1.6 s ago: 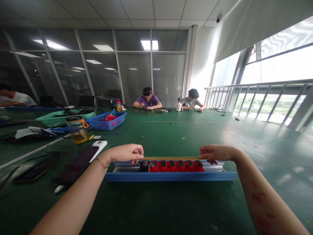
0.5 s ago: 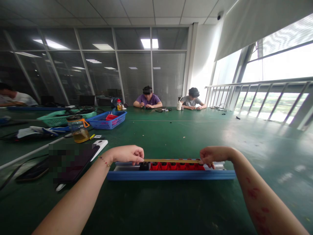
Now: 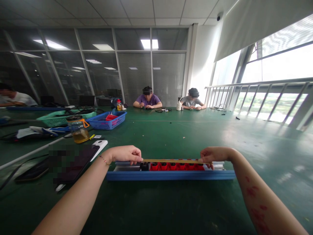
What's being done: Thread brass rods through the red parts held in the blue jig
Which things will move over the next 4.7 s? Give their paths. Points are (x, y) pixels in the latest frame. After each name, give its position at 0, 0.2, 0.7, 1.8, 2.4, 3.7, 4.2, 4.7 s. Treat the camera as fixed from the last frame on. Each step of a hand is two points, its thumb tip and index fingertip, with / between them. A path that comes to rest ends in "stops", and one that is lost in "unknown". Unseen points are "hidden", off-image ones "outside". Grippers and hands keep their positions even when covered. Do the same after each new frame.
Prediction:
thin brass rod: (171, 160) (171, 160) (170, 153) (165, 149) (166, 153) stops
thin brass rod: (170, 161) (169, 161) (168, 161) (168, 157) (178, 145) (167, 155) stops
thin brass rod: (170, 161) (169, 161) (167, 163) (167, 163) (167, 163) (166, 162) (165, 156) (169, 152)
left hand: (143, 161)/(139, 164) (141, 160)/(139, 163) (144, 146)/(142, 148) (141, 145)/(140, 146) (139, 155)/(141, 155) (140, 155)/(141, 155) stops
right hand: (202, 162)/(205, 165) (202, 162)/(206, 166) (203, 163)/(206, 167) (202, 150)/(206, 154) (211, 133)/(211, 140) (197, 158)/(200, 160) (198, 147)/(198, 152) (196, 149)/(196, 152)

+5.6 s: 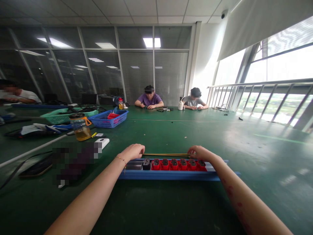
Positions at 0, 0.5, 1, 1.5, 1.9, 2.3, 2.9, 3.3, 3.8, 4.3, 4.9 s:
thin brass rod: (167, 155) (166, 151) (170, 142) (173, 154) (173, 158) (173, 159) (172, 159) (172, 155) (166, 144) (166, 151) (168, 152)
thin brass rod: (167, 155) (166, 151) (170, 143) (173, 154) (173, 159) (173, 160) (171, 160) (169, 161) (168, 160) (170, 159) (179, 144)
thin brass rod: (167, 155) (166, 151) (169, 143) (173, 155) (173, 159) (173, 161) (171, 161) stops
left hand: (140, 154)/(143, 155) (143, 147)/(142, 153) (143, 142)/(143, 149) (146, 155)/(146, 154) (147, 157)/(143, 159) (147, 160)/(143, 162) (143, 157)/(140, 160) (144, 148)/(143, 150) (139, 139)/(139, 140) (142, 152)/(142, 153) (142, 153)/(144, 154)
right hand: (191, 157)/(188, 155) (189, 157)/(189, 156) (195, 147)/(195, 148) (201, 155)/(206, 159) (201, 160)/(205, 161) (201, 162)/(205, 162) (200, 159)/(203, 161) (201, 160)/(204, 161) (205, 162)/(208, 166) (206, 160)/(208, 162) (215, 139)/(213, 142)

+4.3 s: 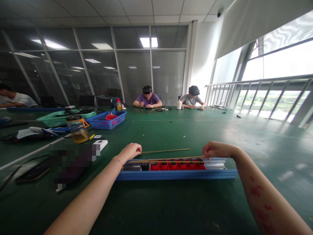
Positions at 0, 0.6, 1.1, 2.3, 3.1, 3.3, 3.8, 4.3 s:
thin brass rod: (168, 159) (177, 143) (168, 154) (166, 153) (170, 153) stops
thin brass rod: (167, 161) (167, 161) (167, 161) (167, 161) (167, 162) (165, 157) (174, 149) (169, 153)
right hand: (204, 158)/(206, 161) (212, 137)/(210, 141) (197, 150)/(199, 152) (189, 155)/(186, 155) (209, 165)/(204, 162) (200, 148)/(200, 153) (202, 141)/(201, 146) (197, 151)/(189, 149)

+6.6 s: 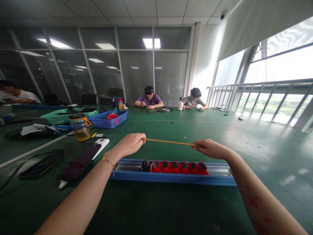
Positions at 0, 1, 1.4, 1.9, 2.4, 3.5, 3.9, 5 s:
thin brass rod: (170, 142) (173, 162) (174, 162) (172, 162) (172, 161) (172, 155) stops
thin brass rod: (170, 142) (173, 162) (174, 163) (171, 163) (171, 163) (168, 161) (176, 149) (172, 155)
thin brass rod: (170, 143) (173, 163) (174, 163) (171, 163) (170, 165) stops
left hand: (143, 140)/(144, 144) (147, 161)/(147, 160) (147, 161)/(147, 162) (142, 159)/(140, 161) (143, 159)/(141, 161) (146, 152)/(145, 153) (145, 155)/(145, 155) (146, 156)/(145, 155)
right hand: (193, 148)/(193, 151) (199, 164)/(197, 164) (199, 166)/(196, 165) (201, 166)/(202, 163) (200, 167)/(200, 165) (203, 162)/(200, 161) (209, 145)/(206, 148) (198, 153)/(197, 154)

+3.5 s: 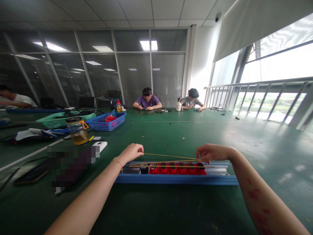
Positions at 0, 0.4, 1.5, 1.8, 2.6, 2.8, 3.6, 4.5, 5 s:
thin brass rod: (170, 156) (170, 156) (170, 156) (171, 156) (170, 156) (170, 156) (170, 156) (169, 155) (169, 147)
thin brass rod: (166, 163) (174, 150) (170, 156) (171, 156) (171, 156) (170, 156) (170, 156) (169, 156) (169, 149)
thin brass rod: (167, 166) (167, 166) (167, 166) (167, 166) (170, 154) (170, 155) (170, 156) (169, 156) (168, 151)
left hand: (144, 154)/(143, 155) (143, 156)/(143, 157) (144, 157)/(143, 157) (144, 157)/(144, 157) (145, 155)/(144, 157) (146, 157)/(144, 157) (144, 157)/(144, 157) (139, 157)/(142, 158) (143, 144)/(143, 148)
right hand: (200, 162)/(197, 161) (205, 145)/(203, 148) (196, 153)/(195, 155) (202, 164)/(204, 164) (202, 151)/(201, 154) (193, 155)/(192, 156) (199, 161)/(195, 157) (195, 159)/(192, 154) (187, 156)/(184, 142)

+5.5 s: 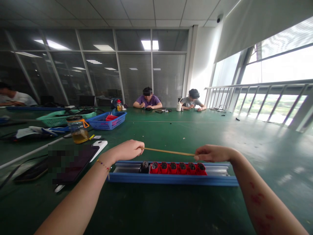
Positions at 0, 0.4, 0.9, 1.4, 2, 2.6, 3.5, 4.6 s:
thin brass rod: (170, 151) (171, 159) (172, 163) (172, 163) (171, 162) (171, 160) (165, 146) (168, 155)
thin brass rod: (170, 151) (171, 160) (172, 163) (172, 164) (170, 164) (169, 164) (168, 163) (176, 150)
thin brass rod: (170, 152) (171, 161) (172, 164) (172, 164) (170, 165) stops
left hand: (140, 150)/(140, 156) (145, 156)/(142, 159) (147, 162)/(140, 165) (147, 163)/(141, 165) (143, 161)/(139, 165) (144, 157)/(144, 158) (140, 143)/(140, 145) (142, 155)/(143, 155)
right hand: (197, 158)/(199, 163) (198, 161)/(198, 164) (196, 164)/(200, 164) (196, 164)/(200, 164) (196, 164)/(200, 165) (196, 165)/(201, 166) (201, 167)/(205, 168) (208, 150)/(205, 153)

